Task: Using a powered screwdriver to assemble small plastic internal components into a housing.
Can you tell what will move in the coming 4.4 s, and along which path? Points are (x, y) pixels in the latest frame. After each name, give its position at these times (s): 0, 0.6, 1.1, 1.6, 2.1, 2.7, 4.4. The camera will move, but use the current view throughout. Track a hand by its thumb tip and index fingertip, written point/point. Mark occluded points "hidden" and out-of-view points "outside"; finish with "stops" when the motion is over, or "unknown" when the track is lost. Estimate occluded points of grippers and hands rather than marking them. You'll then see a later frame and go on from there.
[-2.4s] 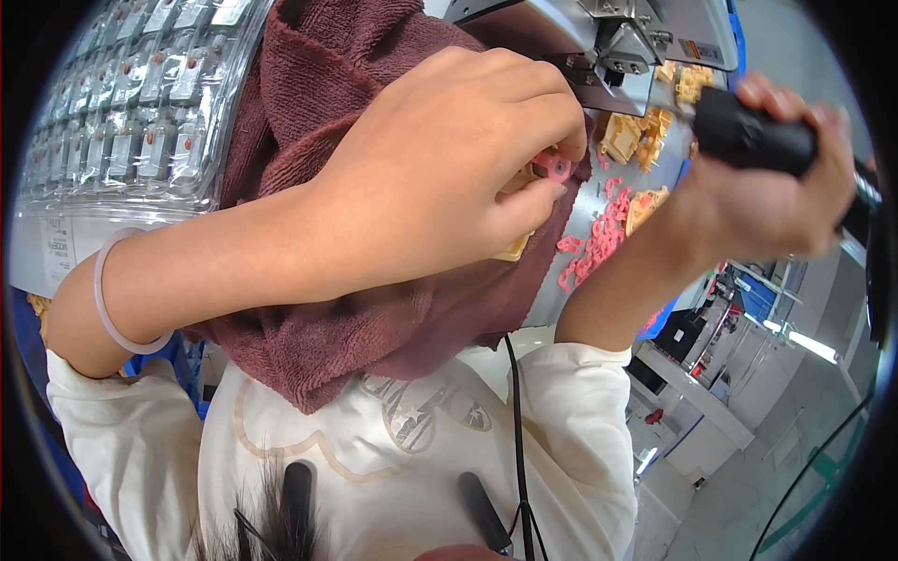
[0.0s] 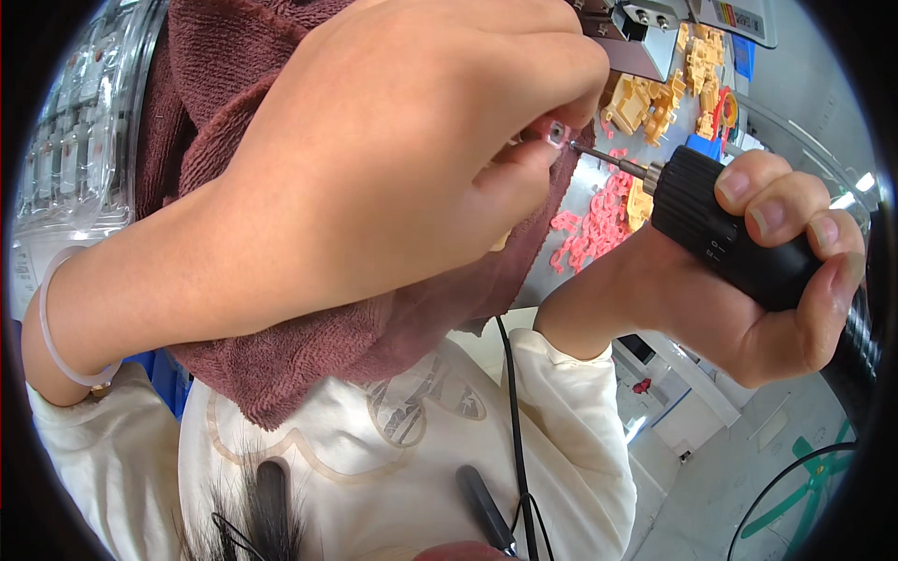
black electric screwdriver: (772, 257) (747, 246) (822, 254) (820, 74) hidden hidden (816, 282)
beige housing with pink bracket: hidden hidden (504, 192) (500, 191) (505, 184) (501, 211) (502, 199)
right hand: (832, 311)/(822, 246) (816, 292)/(805, 233) unknown

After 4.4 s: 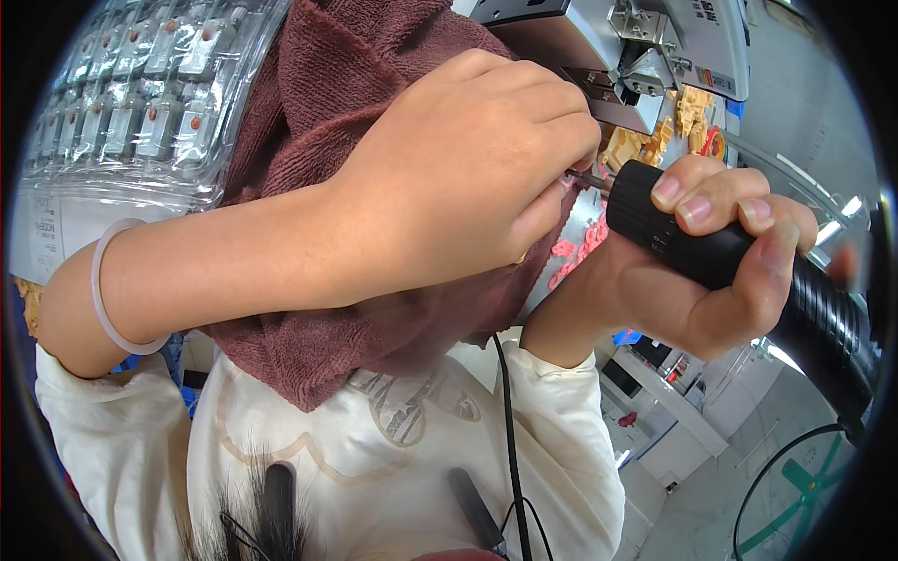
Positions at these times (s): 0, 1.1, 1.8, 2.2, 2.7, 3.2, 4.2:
black electric screwdriver: (744, 266) (708, 294) (590, 183) stops
beige housing with pink bracket: (526, 224) (83, 307) hidden hidden hidden hidden hidden
beige plastic housing: (658, 143) (658, 143) (654, 151) (674, 148) (491, 185) (483, 185) (496, 187)
left hand: (543, 183)/(567, 151) (149, 321)/(101, 134) unknown
right hand: (791, 269)/(768, 215) (685, 270)/(712, 242) (626, 166)/(672, 143) (672, 171)/(687, 140) (542, 171)/(495, 126) (562, 148)/(553, 107) (605, 238)/(615, 220)

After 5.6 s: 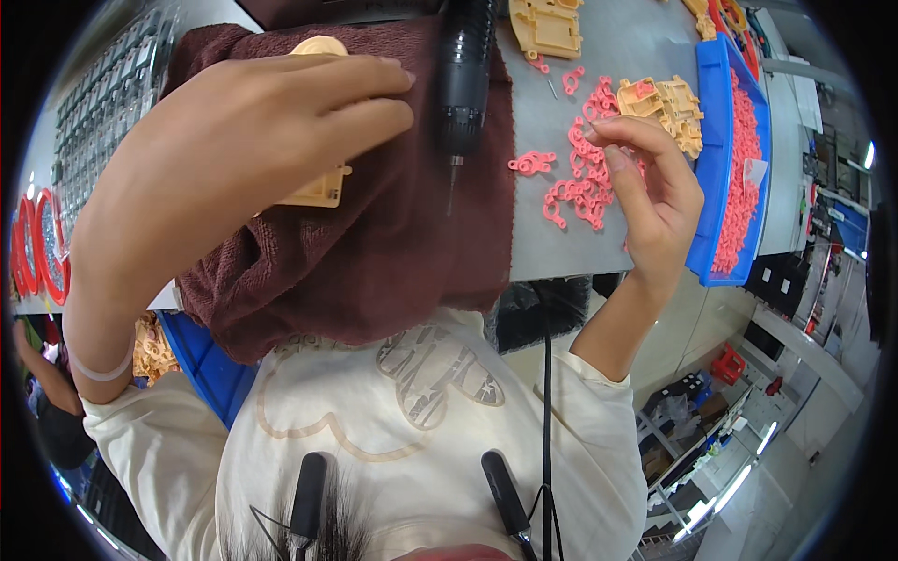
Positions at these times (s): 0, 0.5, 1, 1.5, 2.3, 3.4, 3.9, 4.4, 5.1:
black electric screwdriver: (467, 63) (467, 63) (467, 63) (467, 63) (467, 63) (644, 15) hidden hidden outside
beige plastic housing: (312, 133) (300, 117) (331, 124) (339, 122) (336, 133) (340, 137) (349, 140) (351, 152) (349, 141)
small silver motor: hidden (316, 71) (351, 81) (357, 76) (347, 89) hidden hidden hidden hidden
pink plastic bracket: (539, 65) (539, 65) (543, 75) (547, 86) (377, 83) (373, 86) (395, 95) (412, 94) (399, 85)
left hand: (314, 161)/(375, 121) (319, 207)/(344, 47) (354, 202)/(371, 56) (361, 199)/(368, 40) (350, 103)/(369, 45) (353, 98)/(348, 76) (349, 112)/(360, 78) (363, 107)/(367, 71) (360, 95)/(360, 67)
right hand: (608, 156)/(601, 132) (560, 154)/(555, 134) (546, 74)/(548, 65) (558, 62)/(556, 34) (475, 69)/(484, 41) (614, 40)/outside unknown

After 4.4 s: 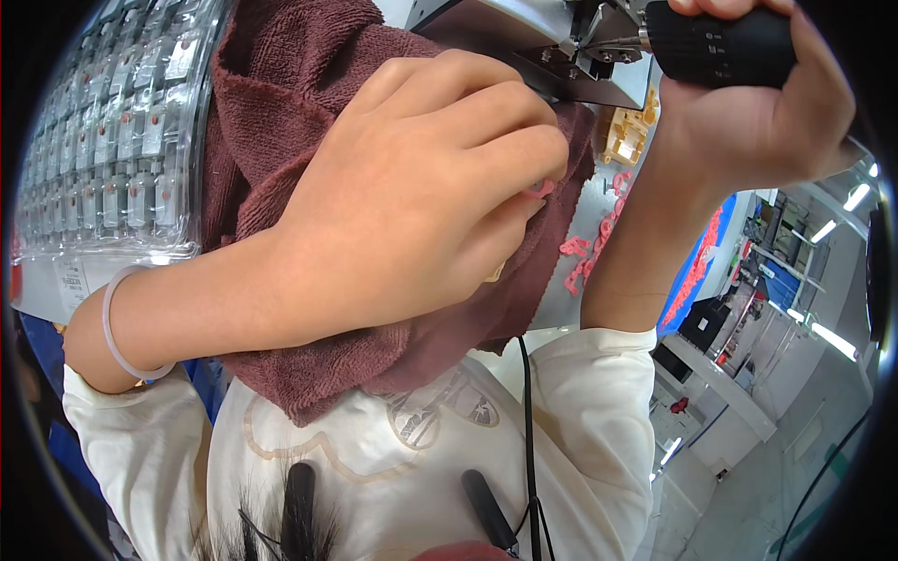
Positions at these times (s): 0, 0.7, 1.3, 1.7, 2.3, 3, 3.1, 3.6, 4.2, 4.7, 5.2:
black electric screwdriver: (772, 53) (802, 257) (751, 245) (748, 267) (739, 275) (731, 293) (730, 291) (729, 291) (746, 216) (734, 218) (702, 156)
beige plastic housing: (495, 245) (495, 233) (493, 230) (492, 238) (487, 257) hidden hidden hidden hidden (474, 224) (470, 219)
pink plastic bracket: (540, 188) (531, 183) (532, 186) (531, 189) (522, 185) hidden hidden hidden hidden (525, 190) (520, 184)
left hand: (505, 192)/(540, 171) (513, 183)/(537, 164) (499, 191)/(537, 174) (498, 193)/(539, 178) (504, 182)/(537, 173) (455, 195)/(485, 181) (458, 192)/(488, 178) (456, 199)/(485, 176) (438, 211)/(466, 184) (506, 213)/(539, 184) (495, 206)/(526, 172)

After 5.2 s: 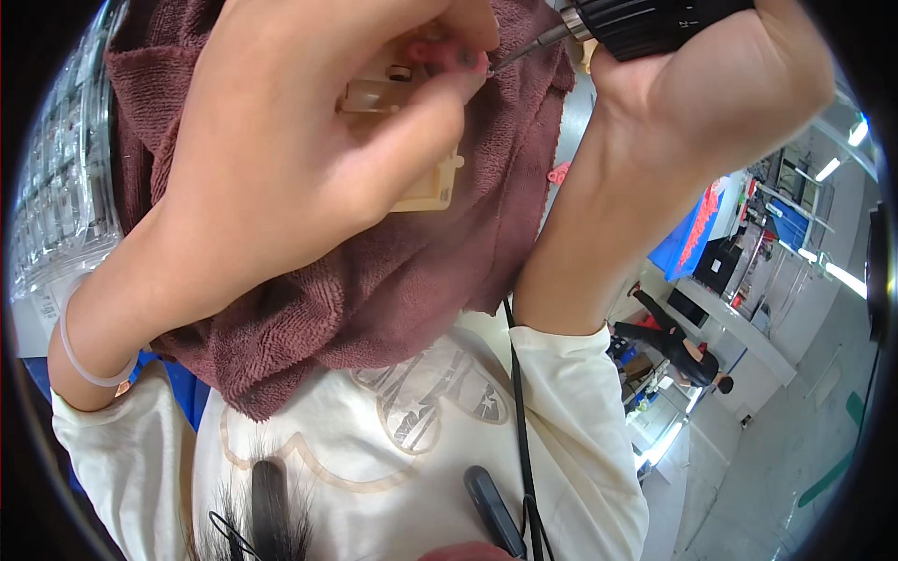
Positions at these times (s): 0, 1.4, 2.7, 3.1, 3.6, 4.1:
black electric screwdriver: (702, 14) (552, 68) (541, 76) (818, 130) hidden hidden
beige plastic housing: (407, 129) (434, 127) (410, 140) (432, 107) (446, 109) (459, 130)
pink plastic bracket: (452, 58) (488, 72) (471, 77) (484, 45) (481, 41) (492, 58)
left hand: (438, 108)/(470, 57) (491, 92)/(502, 54) (467, 96)/(474, 47) (490, 58)/(483, 24) (456, 50)/(476, 19) (439, 74)/(482, 34)

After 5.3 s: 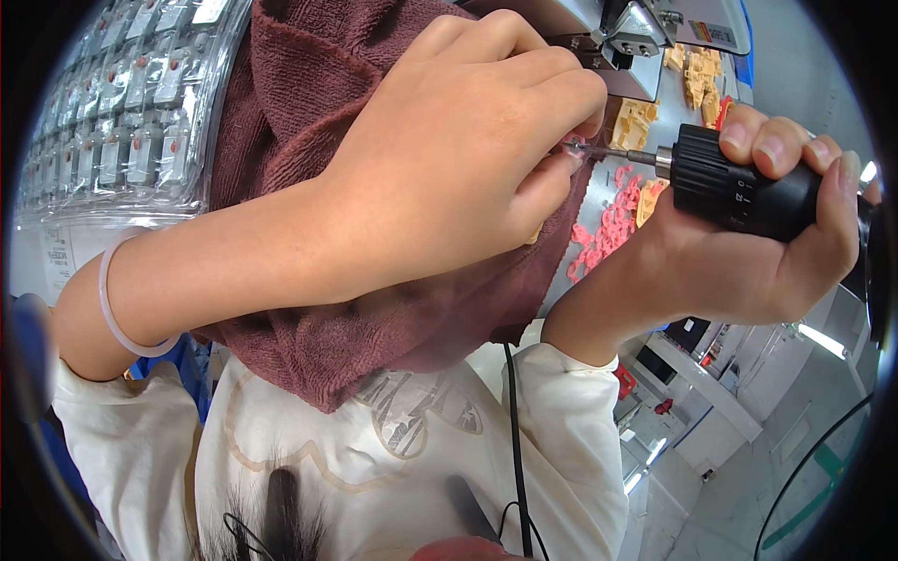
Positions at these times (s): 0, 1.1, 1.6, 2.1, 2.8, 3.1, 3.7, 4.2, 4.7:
black electric screwdriver: (793, 203) (760, 181) (745, 176) (770, 195) (746, 319) (730, 303) (597, 377) (600, 403) (566, 403)
beige plastic housing: (536, 199) hidden hidden hidden (44, 390) hidden hidden hidden hidden
maroon towel: (393, 295) (393, 295) (393, 295) (393, 295) (393, 295) (393, 295) (352, 196) (354, 187) (338, 203)
right hand: (842, 210)/(828, 181) (797, 155)/(757, 104) (773, 135)/(739, 86) (818, 200)/(813, 156) (754, 318)/(785, 269) (756, 317)/(776, 253) (499, 413)/(697, 244) (613, 466)/(774, 307) (542, 463)/(767, 302)

